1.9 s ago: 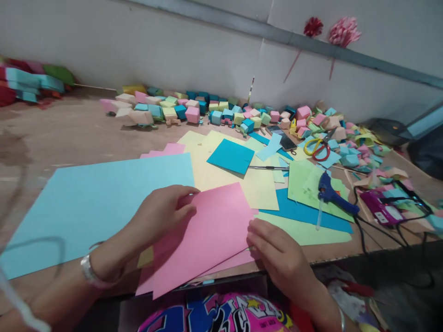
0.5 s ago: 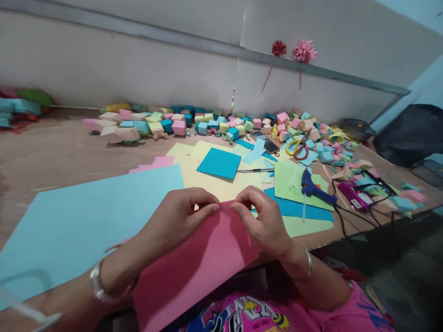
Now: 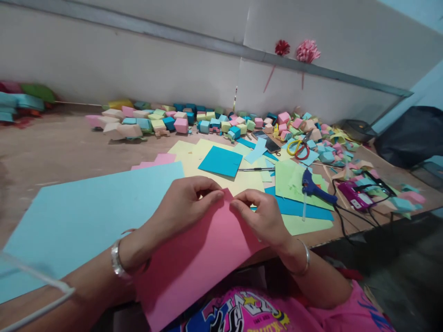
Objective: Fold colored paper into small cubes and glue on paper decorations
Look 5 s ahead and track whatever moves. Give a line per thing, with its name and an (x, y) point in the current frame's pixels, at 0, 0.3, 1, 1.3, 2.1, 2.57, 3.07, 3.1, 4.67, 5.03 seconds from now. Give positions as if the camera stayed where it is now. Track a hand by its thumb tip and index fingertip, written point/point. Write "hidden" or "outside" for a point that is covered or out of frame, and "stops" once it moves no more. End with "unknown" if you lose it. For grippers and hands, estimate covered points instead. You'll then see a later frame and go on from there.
pink paper sheet: (199, 254) (183, 236) (195, 221) (211, 223) (205, 227) (186, 208) (187, 210) (181, 220) (204, 218) (208, 222)
left hand: (221, 191)/(222, 199) (190, 172)/(189, 182) (185, 169)/(183, 180) (185, 170)/(181, 172) (206, 163)/(203, 170) (178, 156)/(174, 160) (122, 165)/(133, 164) (120, 180)/(134, 177) (157, 253)/(166, 251) unknown
right hand: (233, 204)/(233, 210) (243, 209)/(243, 215) (238, 183)/(241, 200) (237, 170)/(249, 187) (212, 181)/(230, 191) (227, 200)/(234, 212) (259, 192)/(246, 185) (257, 195)/(243, 188) (231, 214)/(236, 221) (222, 212)/(228, 221)

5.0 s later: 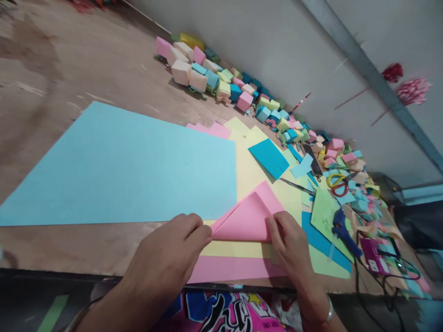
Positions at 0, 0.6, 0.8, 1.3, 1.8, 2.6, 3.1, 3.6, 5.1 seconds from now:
pink paper sheet: (249, 219) (250, 221) (250, 222) (251, 222) (251, 223) (252, 220) (251, 221) (254, 218) (265, 216)
right hand: (271, 219)/(272, 229) (270, 222)/(270, 232) (270, 222)/(271, 232) (269, 221)/(272, 233) (270, 221)/(271, 234) (271, 220)/(271, 230) (271, 221)/(270, 231) (271, 219)/(270, 224) (268, 237)/(271, 217)

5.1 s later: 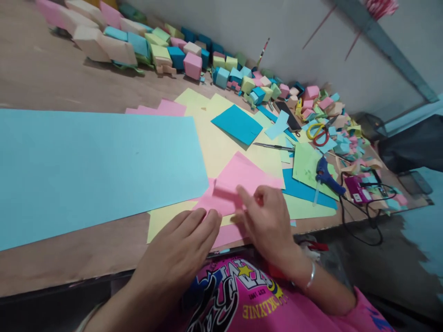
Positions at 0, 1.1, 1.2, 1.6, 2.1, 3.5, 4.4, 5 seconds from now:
pink paper sheet: (234, 184) (240, 184) (241, 185) (242, 186) (241, 185) (229, 228) (226, 201) (226, 191)
left hand: (206, 234)/(220, 221) (207, 241)/(219, 223) (210, 241)/(220, 223) (200, 238)/(220, 223) (209, 241)/(222, 223) (196, 242)/(216, 230) unknown
right hand: (242, 203)/(241, 184) (258, 218)/(256, 202) (263, 216)/(261, 201) (272, 213)/(270, 202) (274, 213)/(273, 202) (266, 216)/(257, 213) (261, 210)/(261, 203) (264, 206)/(264, 214)

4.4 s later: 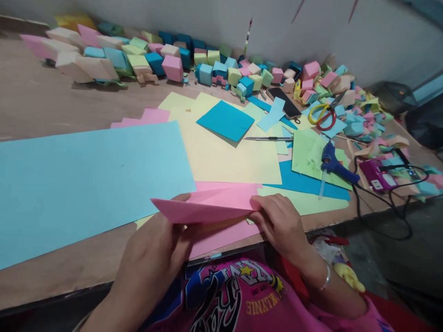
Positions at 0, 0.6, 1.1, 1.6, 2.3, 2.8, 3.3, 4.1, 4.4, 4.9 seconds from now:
pink paper sheet: (215, 205) (214, 194) (217, 195) (215, 195) (216, 197) (218, 194) (219, 197) (219, 200) (216, 205) (178, 192)
thin craft knife: (270, 138) (270, 138) (270, 138) (270, 138) (270, 138) (270, 138) (270, 138) (262, 139) (268, 150) (267, 100)
right hand: (252, 212)/(253, 204) (258, 207)/(258, 214) (258, 217)/(250, 208) (256, 217)/(250, 210) (226, 236)/(216, 223) (272, 221)/(263, 216) (305, 208)/(291, 197) (282, 144)/(271, 140) (282, 147)/(276, 149) (277, 113)/(266, 107)

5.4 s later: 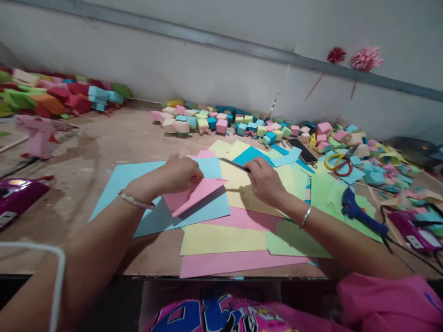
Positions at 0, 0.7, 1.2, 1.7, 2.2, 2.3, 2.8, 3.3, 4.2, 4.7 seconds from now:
pink paper sheet: (192, 194) (197, 191) (196, 188) (195, 188) (195, 191) (195, 191) (198, 194) (199, 194) (208, 195) (214, 197)
thin craft knife: (239, 166) (245, 179) (241, 187) (238, 190) (238, 192) (237, 193) (236, 196) (236, 197) (236, 199) (232, 204)
left hand: (201, 174)/(202, 180) (218, 188)/(223, 174) (218, 191)/(225, 185) (222, 196)/(233, 188) (222, 196)/(233, 185) (223, 196)/(233, 185) (228, 195)/(236, 184) (221, 198)/(231, 192) (212, 213)/(227, 194) (222, 212)/(235, 193)
right hand: (252, 172)/(244, 171) (258, 183)/(244, 180) (251, 187)/(239, 186) (244, 192)/(235, 191) (246, 192)/(237, 193) (245, 193)/(235, 194) (236, 198)/(231, 197) (242, 197)/(238, 201) (241, 201)/(236, 203) (238, 205)/(233, 209)

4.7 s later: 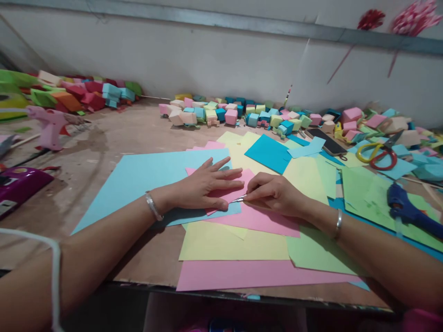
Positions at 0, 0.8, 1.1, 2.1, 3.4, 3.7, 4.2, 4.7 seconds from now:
pink paper sheet: (221, 190) (222, 192) (224, 194) (223, 190) (219, 168) (219, 158) (229, 152) (185, 196)
thin craft knife: (242, 198) (237, 203) (231, 208) (302, 171) (323, 186) stops
pink paper strip: hidden hidden hidden (248, 190) (309, 155) (327, 163) stops
left hand: (231, 208)/(246, 186) (214, 216)/(235, 194) (214, 217)/(235, 194) (214, 193)/(225, 167) (216, 170)/(219, 164) (217, 163)/(220, 161) (195, 134)/(218, 141) unknown
right hand: (250, 200)/(244, 205) (249, 201)/(238, 210) (242, 207)/(235, 215) (304, 174)/(296, 174) (306, 150)/(305, 148) (230, 177)/(232, 180) (248, 163)/(261, 178) (219, 212)/(227, 215)

